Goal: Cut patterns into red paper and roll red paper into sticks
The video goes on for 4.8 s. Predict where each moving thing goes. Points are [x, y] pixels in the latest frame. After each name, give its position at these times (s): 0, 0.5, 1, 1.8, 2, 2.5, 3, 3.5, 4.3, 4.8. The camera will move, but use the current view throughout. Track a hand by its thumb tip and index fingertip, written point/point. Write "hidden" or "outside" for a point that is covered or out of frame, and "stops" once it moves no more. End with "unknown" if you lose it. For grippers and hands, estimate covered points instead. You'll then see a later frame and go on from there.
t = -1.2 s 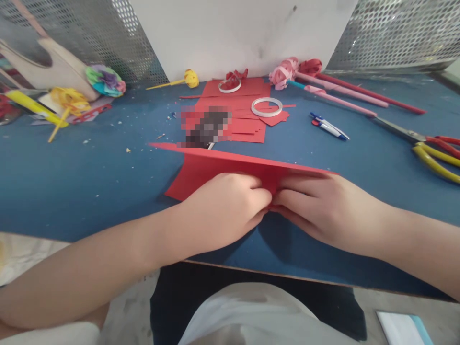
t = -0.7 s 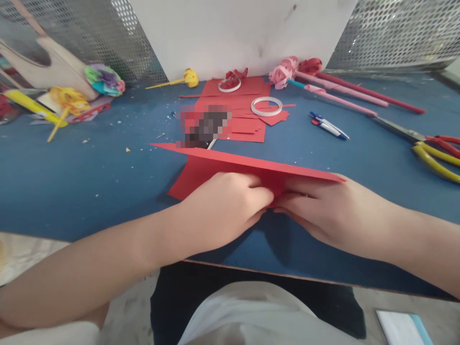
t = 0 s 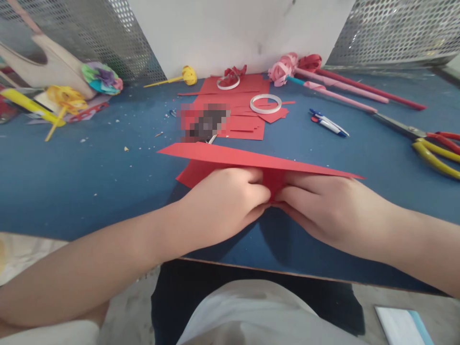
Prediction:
red paper sheet: [255, 165] [252, 154] [258, 163] [258, 169] [258, 169] [259, 162] [261, 168] [265, 172] [266, 150] [269, 157]
left hand: [265, 202]/[256, 208] [261, 199]/[256, 207] [259, 198]/[252, 206] [262, 197]/[256, 202] [263, 197]/[258, 203] [261, 201]/[254, 206] [264, 202]/[256, 206] [262, 202]/[254, 208] [267, 185]/[262, 190] [264, 181]/[265, 183]
right hand: [284, 198]/[279, 205] [288, 202]/[287, 213] [284, 201]/[280, 207] [281, 194]/[277, 204] [281, 192]/[279, 207] [283, 201]/[277, 210] [280, 201]/[274, 208] [286, 202]/[282, 212] [297, 187]/[288, 200] [292, 179]/[282, 186]

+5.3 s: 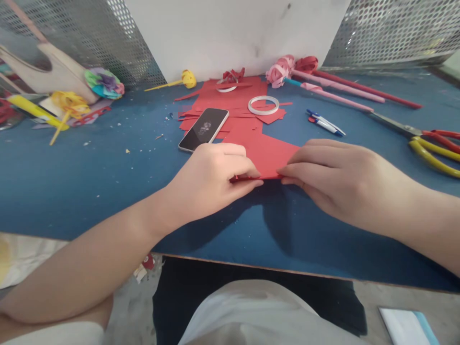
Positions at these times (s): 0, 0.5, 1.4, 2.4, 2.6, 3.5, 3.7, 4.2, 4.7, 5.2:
red paper sheet: [266, 155] [268, 156] [267, 157] [277, 188] [340, 248] [310, 236] [307, 235] [306, 231] [307, 231] [300, 231]
left hand: [258, 181]/[258, 181] [255, 180]/[260, 183] [265, 188]/[249, 200] [270, 159]/[261, 167] [247, 131]/[246, 130] [263, 177]/[257, 177] [261, 177]/[256, 175] [260, 175]/[254, 175] [263, 176]/[257, 178] [262, 176]/[257, 177]
right hand: [295, 176]/[282, 183] [292, 177]/[282, 185] [287, 184]/[284, 198] [305, 152]/[302, 155] [311, 150]/[320, 157] [289, 167]/[298, 178] [287, 168]/[295, 178] [289, 166]/[289, 176] [286, 168]/[288, 176] [288, 170]/[285, 179]

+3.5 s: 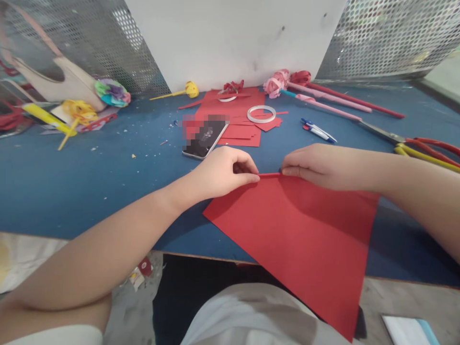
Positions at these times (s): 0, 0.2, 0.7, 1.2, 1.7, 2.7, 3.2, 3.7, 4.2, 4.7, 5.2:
red paper sheet: [305, 235] [302, 234] [301, 231] [303, 230] [296, 230] [295, 234] [295, 233] [294, 234] stops
left hand: [261, 180]/[256, 180] [259, 180]/[254, 178] [259, 178]/[252, 178] [261, 179]/[255, 181] [260, 179]/[255, 180] [259, 181]/[261, 182] [263, 180]/[264, 182] [262, 183]/[261, 185] [261, 183]/[262, 185] [258, 182]/[257, 186] [263, 182]/[265, 184]
right hand: [285, 171]/[293, 181] [283, 171]/[291, 181] [285, 170]/[285, 179] [282, 171]/[284, 179] [284, 174]/[282, 182] [285, 177]/[279, 185] [286, 177]/[279, 184] [281, 177]/[276, 188] [283, 183]/[279, 188] [284, 181]/[277, 189] [287, 184]/[281, 187]

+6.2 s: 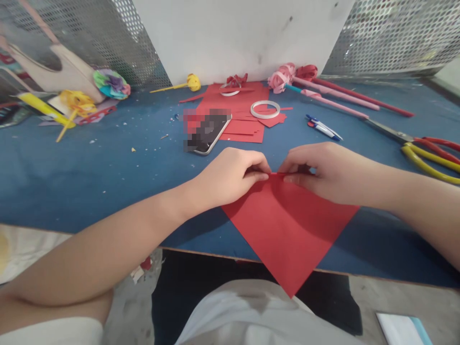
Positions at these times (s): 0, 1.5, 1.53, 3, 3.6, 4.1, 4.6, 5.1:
red paper sheet: [287, 220] [281, 216] [281, 216] [278, 213] [276, 209] [274, 204] [273, 201] [270, 202]
left hand: [265, 176]/[270, 179] [263, 176]/[264, 181] [263, 176]/[264, 182] [263, 176]/[266, 178] [260, 174]/[265, 177] [262, 169]/[268, 174] [259, 169]/[266, 173] [260, 172]/[261, 179]
right hand: [291, 178]/[282, 181] [284, 175]/[277, 183] [283, 175]/[277, 183] [282, 173]/[283, 181] stops

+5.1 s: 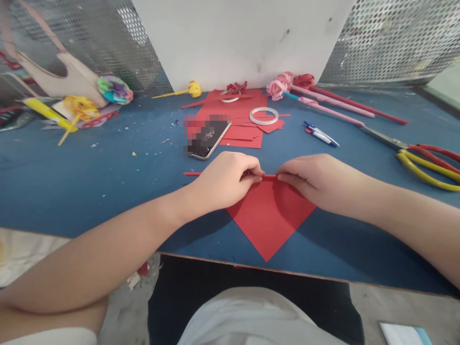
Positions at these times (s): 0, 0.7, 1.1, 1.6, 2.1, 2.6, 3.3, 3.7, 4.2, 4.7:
red paper sheet: [269, 207] [269, 211] [267, 207] [266, 205] [267, 206] [268, 204] [268, 200] [267, 201] [266, 199] [268, 197]
left hand: [258, 177]/[259, 184] [260, 180]/[261, 185] [260, 180]/[265, 180] [261, 181]/[265, 183] [262, 178]/[266, 184] [263, 178]/[271, 183] [262, 181]/[271, 182] [261, 182]/[265, 187] stops

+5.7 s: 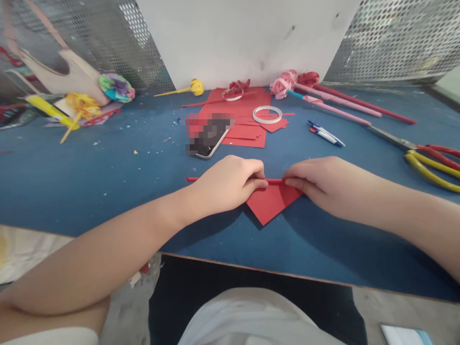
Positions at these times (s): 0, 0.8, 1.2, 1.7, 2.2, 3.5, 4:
red paper sheet: [270, 196] [269, 192] [270, 192] [267, 191] [267, 191] [264, 183] [247, 157]
left hand: [266, 181]/[260, 188] [267, 182]/[263, 187] [265, 183]/[263, 189] [264, 182]/[269, 187] [267, 184]/[269, 189] [259, 180]/[268, 187] [234, 160]/[238, 163]
right hand: [290, 179]/[286, 189] [292, 178]/[289, 187] [289, 178]/[285, 189] [289, 180]/[281, 189] [283, 182]/[279, 191] [277, 178]/[278, 185] [280, 125]/[282, 121]

